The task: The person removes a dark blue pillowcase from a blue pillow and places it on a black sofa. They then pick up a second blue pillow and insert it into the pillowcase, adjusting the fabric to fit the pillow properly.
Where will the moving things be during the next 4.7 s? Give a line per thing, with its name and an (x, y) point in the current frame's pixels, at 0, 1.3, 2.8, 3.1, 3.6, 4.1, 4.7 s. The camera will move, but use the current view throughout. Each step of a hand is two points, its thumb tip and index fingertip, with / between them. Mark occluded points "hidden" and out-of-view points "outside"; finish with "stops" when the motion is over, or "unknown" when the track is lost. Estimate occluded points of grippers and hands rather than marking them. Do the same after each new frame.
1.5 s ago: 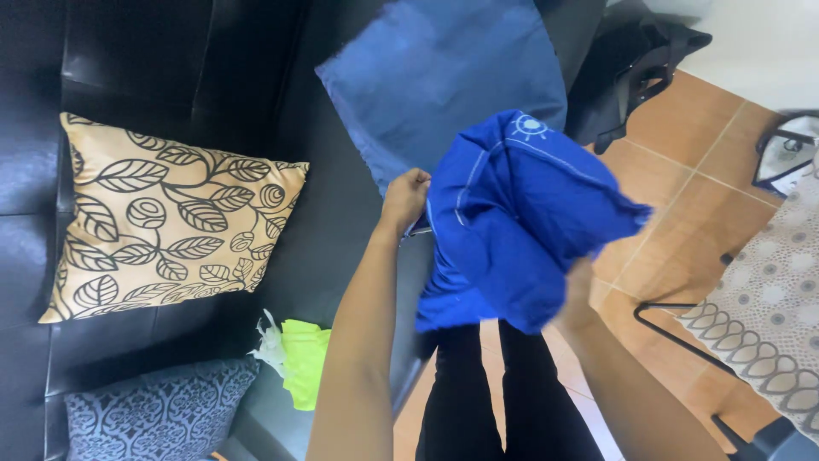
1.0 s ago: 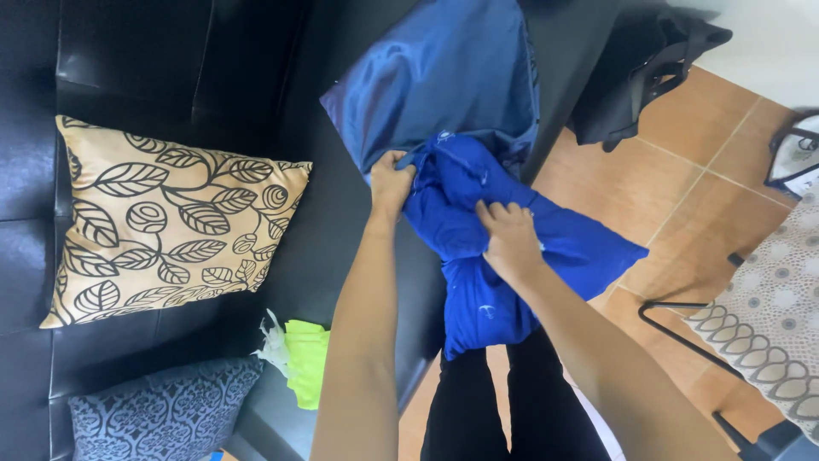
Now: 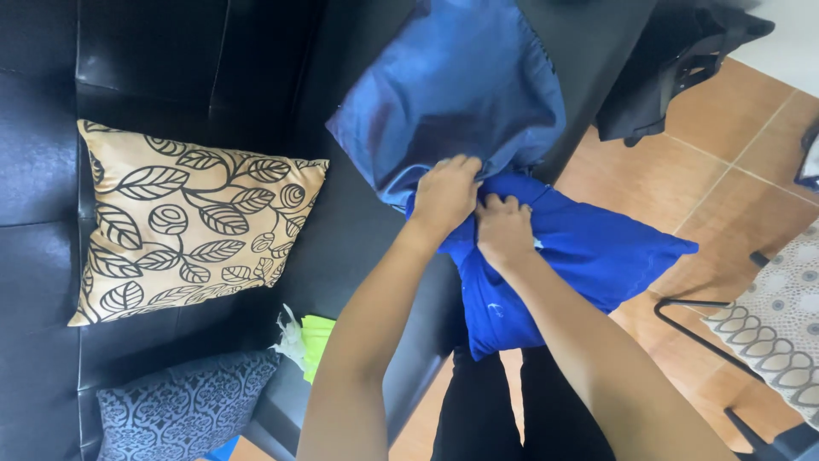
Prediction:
bright blue pillow with anchor print: (544, 256) (544, 262) (515, 281) (511, 292) (484, 265) (495, 243) (497, 246)
dark blue floral pillowcase: (448, 92) (451, 116) (453, 129) (431, 133) (384, 160) (385, 149) (388, 146)
left hand: (477, 185)/(474, 172) (494, 211)/(498, 192) (420, 255)/(401, 236) (422, 258)/(413, 252) (431, 213)/(428, 192) (430, 179)/(410, 163) (471, 178)/(467, 174)
right hand: (483, 218)/(478, 208) (498, 227)/(498, 208) (540, 235)/(536, 211) (512, 300)/(525, 212) (491, 285)/(456, 231) (465, 253)/(444, 231) (490, 295)/(492, 223)

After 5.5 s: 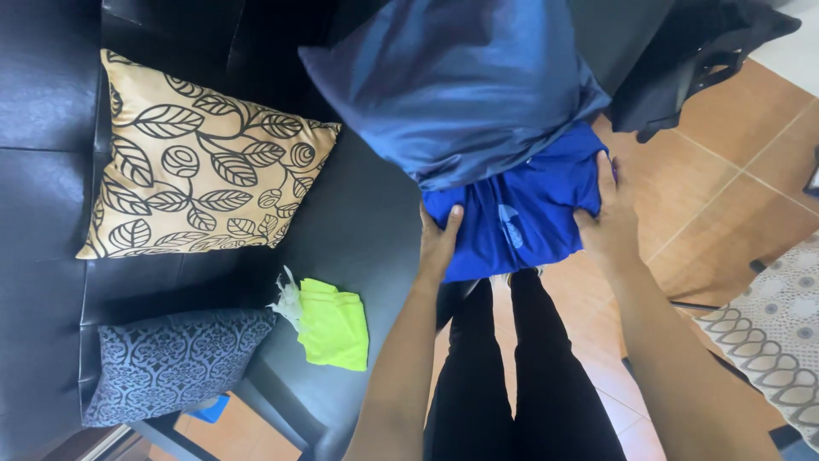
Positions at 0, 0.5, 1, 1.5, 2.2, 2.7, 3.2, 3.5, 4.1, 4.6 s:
bright blue pillow with anchor print: (518, 211) (543, 185) (549, 190) (482, 174) (528, 157) (501, 164) (520, 169) (507, 179) (497, 184) (509, 161)
dark blue floral pillowcase: (463, 83) (472, 77) (461, 90) (435, 64) (437, 84) (413, 99) (393, 115) (424, 63) (406, 79) (378, 89)
left hand: (461, 202)/(420, 195) (487, 205)/(482, 196) (462, 224)/(471, 217) (397, 162)/(372, 136) (480, 181)/(473, 174) (441, 195)/(435, 187) (456, 153)/(454, 149) (466, 145)/(465, 144) (429, 176)/(434, 175) (437, 200)/(435, 187)
right hand: (575, 216)/(602, 154) (527, 223)/(555, 177) (580, 180)/(575, 185) (496, 221)/(457, 174) (492, 183)/(490, 166) (483, 198)/(464, 166) (483, 224)/(474, 217) (473, 234)/(465, 220) (515, 218)/(539, 151) (479, 229)/(470, 170)

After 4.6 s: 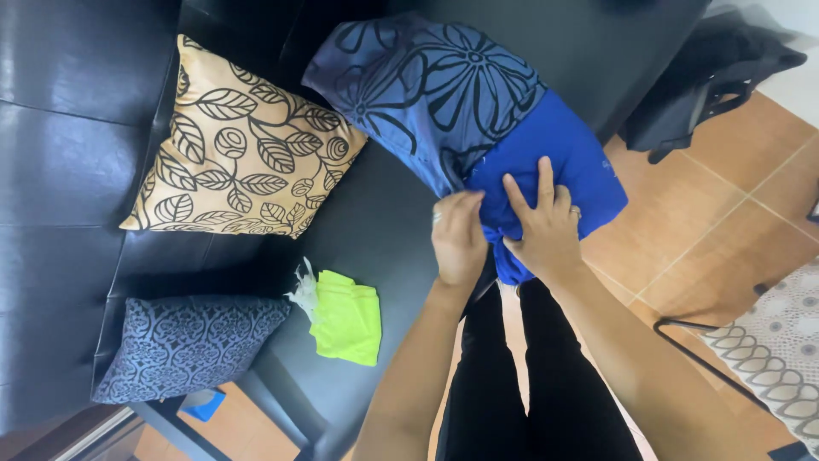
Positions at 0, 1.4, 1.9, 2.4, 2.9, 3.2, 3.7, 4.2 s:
bright blue pillow with anchor print: (544, 173) (514, 180) (519, 184) (531, 186) (569, 191) (596, 244) outside hidden
dark blue floral pillowcase: (429, 92) (424, 83) (421, 100) (424, 112) (463, 79) (470, 26) (295, 34) (249, 91)
left hand: (473, 204)/(474, 190) (443, 180)/(436, 169) (461, 147)/(454, 131) (491, 183)/(488, 181) (486, 175)/(479, 166) (479, 203)/(470, 178) (538, 287)/(521, 216) (461, 135)/(451, 98)
right hand: (508, 237)/(506, 178) (509, 212)/(516, 185) (482, 225)/(488, 173) (488, 225)/(487, 191) (597, 195)/(601, 156) (615, 280)/(644, 245) outside unknown

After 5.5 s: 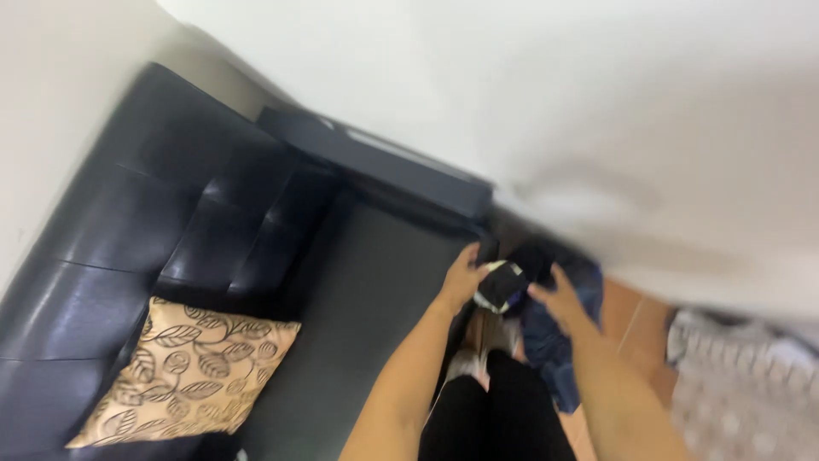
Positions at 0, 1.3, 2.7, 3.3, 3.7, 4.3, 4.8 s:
bright blue pillow with anchor print: (576, 284) (516, 373) (473, 296) (458, 330) (436, 227) (430, 193) (399, 191)
dark blue floral pillowcase: (553, 346) (561, 420) (530, 378) (386, 370) (412, 273) (416, 243) (459, 237)
small round black pouch with blue and yellow trim: (500, 284) (414, 354) (351, 354) (375, 341) (393, 332) stops
left hand: (487, 268)/(478, 245) (446, 371)/(447, 365) (408, 346)/(396, 313) (373, 388)/(379, 370) (337, 219)/(345, 191) (476, 267)/(471, 202) (459, 207)/(432, 197)
right hand: (529, 288)/(551, 265) (550, 437)/outside (537, 409)/(540, 380) (514, 305)/(483, 291) (495, 255)/(493, 227) (481, 233)/(500, 211) (465, 227)/(483, 209)

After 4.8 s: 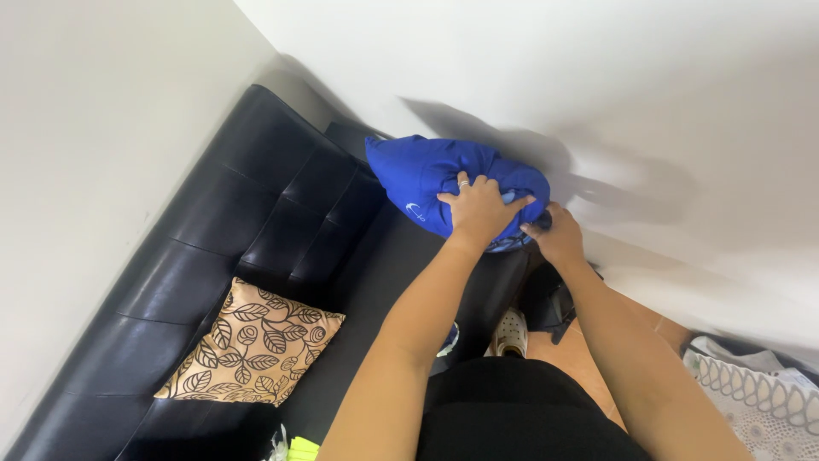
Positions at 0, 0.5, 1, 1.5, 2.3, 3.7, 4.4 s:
bright blue pillow with anchor print: (454, 186) (460, 195) (461, 190) (469, 191) (455, 197) (496, 244) (538, 248)
dark blue floral pillowcase: (518, 237) (517, 247) (551, 244) (552, 248) (532, 236) (504, 191) (481, 200)
left hand: (527, 201)/(494, 191) (506, 211)/(521, 166) (531, 249)/(515, 227) (530, 253)/(530, 225) (510, 243)/(509, 235) (449, 231)/(425, 195) (477, 246)/(463, 235)
right hand: (522, 226)/(543, 208) (540, 228)/(562, 206) (552, 229)/(551, 221) (553, 225)/(555, 227) (537, 228)/(537, 219) (579, 237)/(573, 222) (596, 230)/(639, 218)

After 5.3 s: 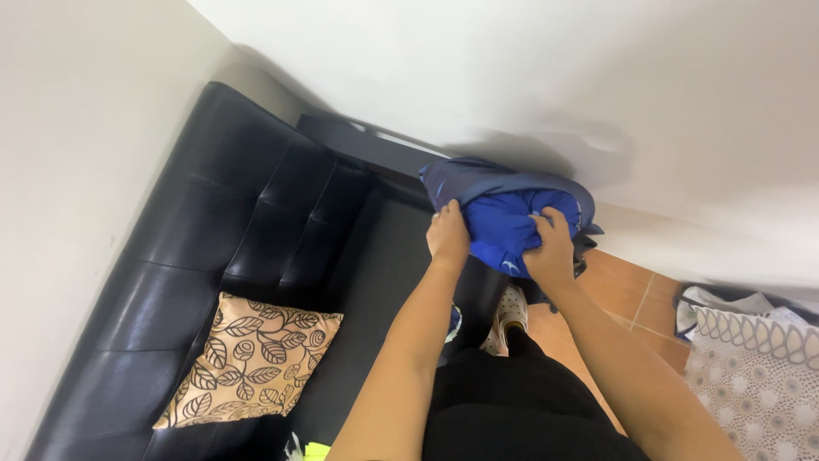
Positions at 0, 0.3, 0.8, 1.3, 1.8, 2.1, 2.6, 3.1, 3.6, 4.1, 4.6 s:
bright blue pillow with anchor print: (512, 228) (505, 222) (493, 214) (485, 217) (483, 218) (482, 218) (452, 229) (443, 240) (448, 249) (433, 268) (473, 250)
dark blue floral pillowcase: (493, 182) (493, 174) (509, 174) (503, 176) (509, 176) (503, 187) (444, 296) (467, 283) (473, 290) (477, 235) (495, 218)
left hand: (459, 221)/(456, 211) (445, 209)/(445, 192) (452, 188)/(453, 173) (433, 193)/(433, 180) (446, 238)/(425, 194) (466, 267)/(463, 249) (439, 254)/(442, 255) (417, 281)/(414, 279) (481, 296)/(463, 229) (506, 294)/(509, 277) (461, 280)/(450, 235)
right hand: (528, 239)/(531, 216) (514, 232)/(518, 212) (504, 223)/(492, 198) (497, 211)/(487, 190) (488, 218)/(482, 185) (490, 209)/(479, 190) (477, 244)/(472, 225) (497, 225)/(507, 208) (513, 261)/(527, 252) (519, 263)/(518, 256) (550, 242)/(545, 223)

